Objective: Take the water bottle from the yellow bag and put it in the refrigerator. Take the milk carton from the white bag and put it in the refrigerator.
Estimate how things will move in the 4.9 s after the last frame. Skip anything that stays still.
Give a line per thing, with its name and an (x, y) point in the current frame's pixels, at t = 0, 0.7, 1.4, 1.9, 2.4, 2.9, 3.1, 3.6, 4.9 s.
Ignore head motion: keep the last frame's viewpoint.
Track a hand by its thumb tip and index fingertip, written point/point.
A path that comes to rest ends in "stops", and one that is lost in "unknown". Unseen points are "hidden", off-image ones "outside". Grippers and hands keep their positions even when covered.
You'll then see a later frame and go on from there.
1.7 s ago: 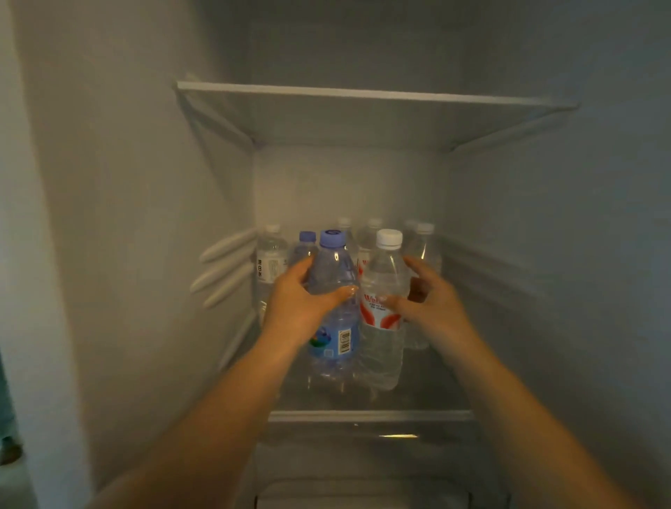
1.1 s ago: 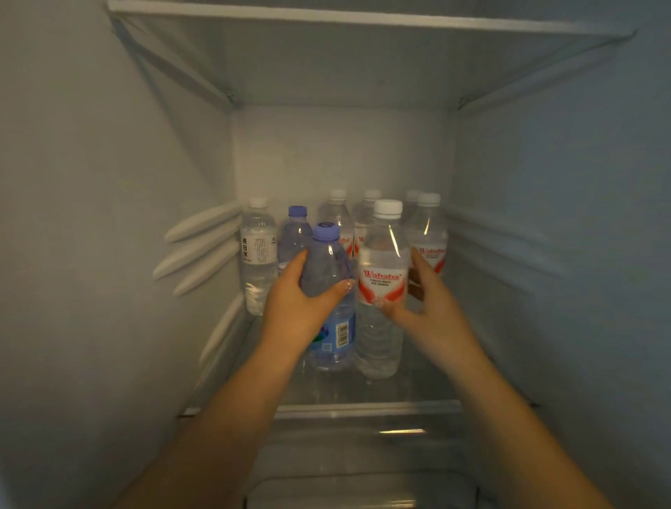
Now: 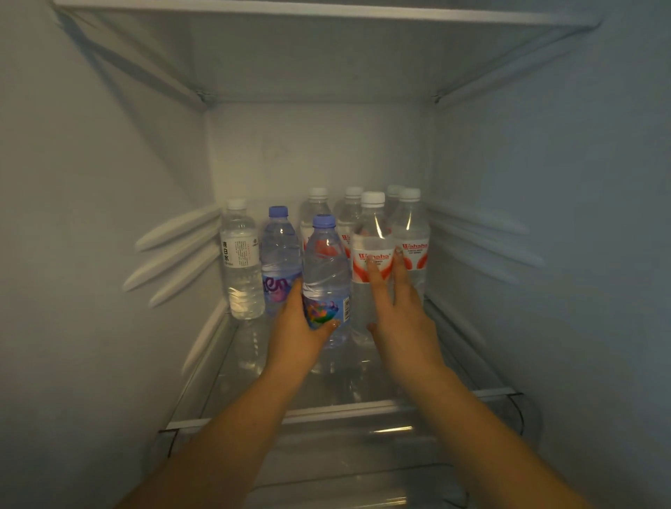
left hand: (341, 322)/(315, 275) (340, 311)/(312, 270) (361, 372)/(344, 309) outside unknown
right hand: (371, 320)/(383, 257) (385, 327)/(372, 256) (397, 362)/(397, 300) outside unknown

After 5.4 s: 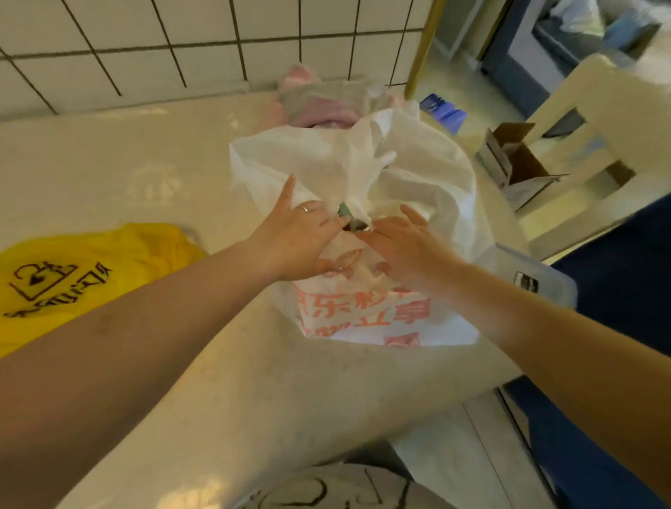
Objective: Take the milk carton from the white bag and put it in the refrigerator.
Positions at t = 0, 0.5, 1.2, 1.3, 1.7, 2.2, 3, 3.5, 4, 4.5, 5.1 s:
white plastic bag with orange print: (362, 226) (374, 239) (380, 247) (380, 247) (378, 250) (382, 245) (393, 252) (402, 254) (396, 255) stops
left hand: (343, 257)/(345, 212) (355, 283)/(353, 281) (395, 375)/(398, 342) (392, 381)/(394, 351) (374, 386)/(380, 354) (429, 272)/(443, 232) (501, 247)/(524, 230) (395, 198)/(383, 186) (293, 201)/(298, 196) (300, 214)/(294, 224) (291, 273)/(283, 241)
right hand: (385, 265)/(361, 234) (401, 270)/(409, 273) (441, 324)/(431, 314) (440, 332)/(436, 301) (428, 343)/(425, 318) (476, 299)/(469, 277) (534, 263)/(538, 249) (403, 189)/(389, 162) (335, 184)/(313, 174) (321, 209)/(311, 204) (338, 366)/(314, 310)

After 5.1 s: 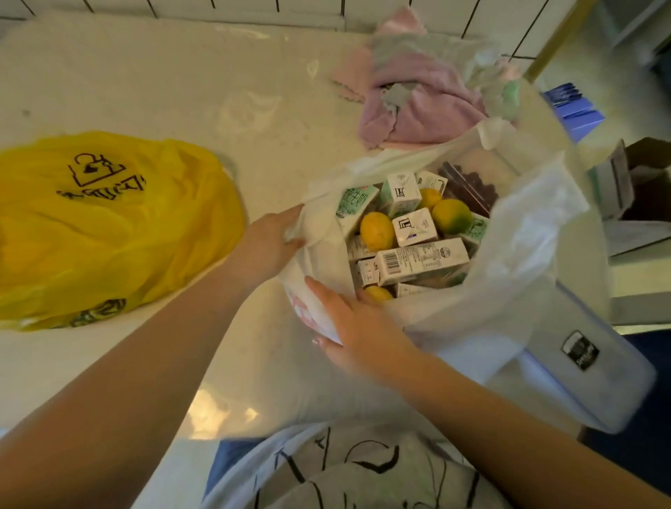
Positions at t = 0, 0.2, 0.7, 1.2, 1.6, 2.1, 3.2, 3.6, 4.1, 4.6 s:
small white and green milk carton: (353, 209) (353, 209) (353, 209) (353, 209) (353, 209) (367, 202) (335, 203) (344, 192) (225, 215) outside
small white and green milk carton: (414, 228) (414, 228) (414, 228) (414, 228) (414, 228) (411, 228) (406, 262) (403, 259) (296, 247) outside
left hand: (305, 238)/(309, 201) (287, 246)/(295, 208) (298, 269)/(285, 217) (292, 253)/(285, 224) (374, 207)/(377, 169) (403, 209)/(403, 163) (332, 247)/(313, 196) (359, 220)/(334, 192) (189, 254)/(145, 203) unknown
right hand: (314, 351)/(309, 285) (297, 341)/(295, 281) (326, 401)/(335, 333) (339, 377)/(339, 329) (424, 240)/(422, 212) (416, 241)/(412, 198) (399, 316)/(416, 245) (388, 268)/(424, 229) (293, 261)/(314, 176) outside

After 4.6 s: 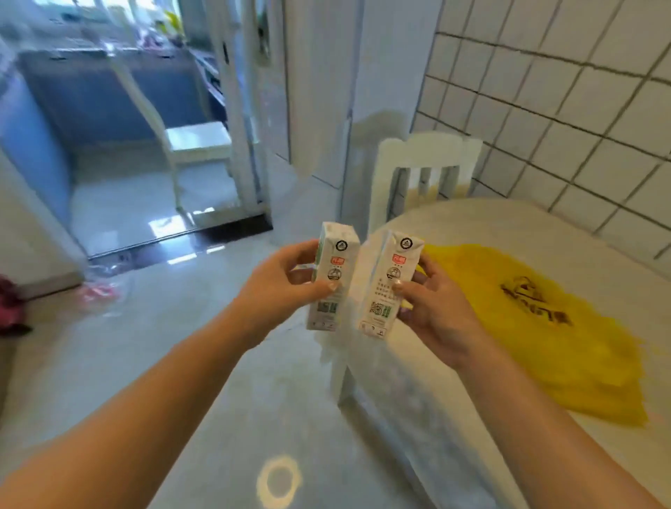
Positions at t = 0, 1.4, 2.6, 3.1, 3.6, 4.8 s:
small white and green milk carton: (332, 276) (179, 77) (322, 6) (325, 14) (321, 10) (316, 5)
small white and green milk carton: (390, 284) (206, 81) (341, 17) (345, 29) stops
left hand: (334, 286)/(333, 246) (172, 70)/(170, 54) (321, 8)/outside (327, 12)/(331, 2) (328, 16)/(326, 7) (321, 16)/(321, 6)
right hand: (388, 287)/(391, 251) (195, 73)/(202, 60) (330, 8)/outside (332, 18)/(342, 10) (329, 22)/(339, 15) (329, 16)/(342, 3)

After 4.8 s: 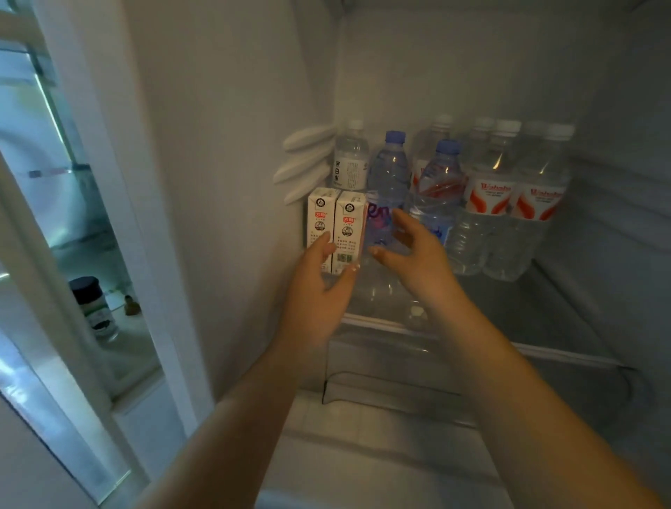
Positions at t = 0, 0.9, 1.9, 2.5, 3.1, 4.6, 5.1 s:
left hand: (355, 263)/(334, 228) outside unknown

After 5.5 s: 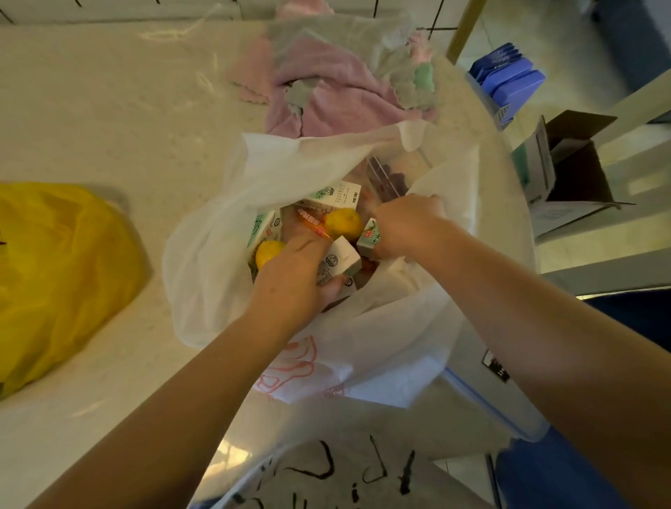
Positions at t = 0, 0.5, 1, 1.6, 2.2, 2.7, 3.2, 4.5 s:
small white milk carton with barcode: (330, 262) (310, 258) (161, 324) outside hidden hidden hidden hidden
small white and green milk carton: (370, 236) (368, 215) (241, 269) outside hidden hidden hidden hidden
left hand: (342, 274)/(333, 230) (322, 269)/(306, 222) (177, 332)/(99, 306) unknown
right hand: (381, 240)/(389, 228) (358, 235)/(382, 193) (227, 296)/(237, 223) unknown

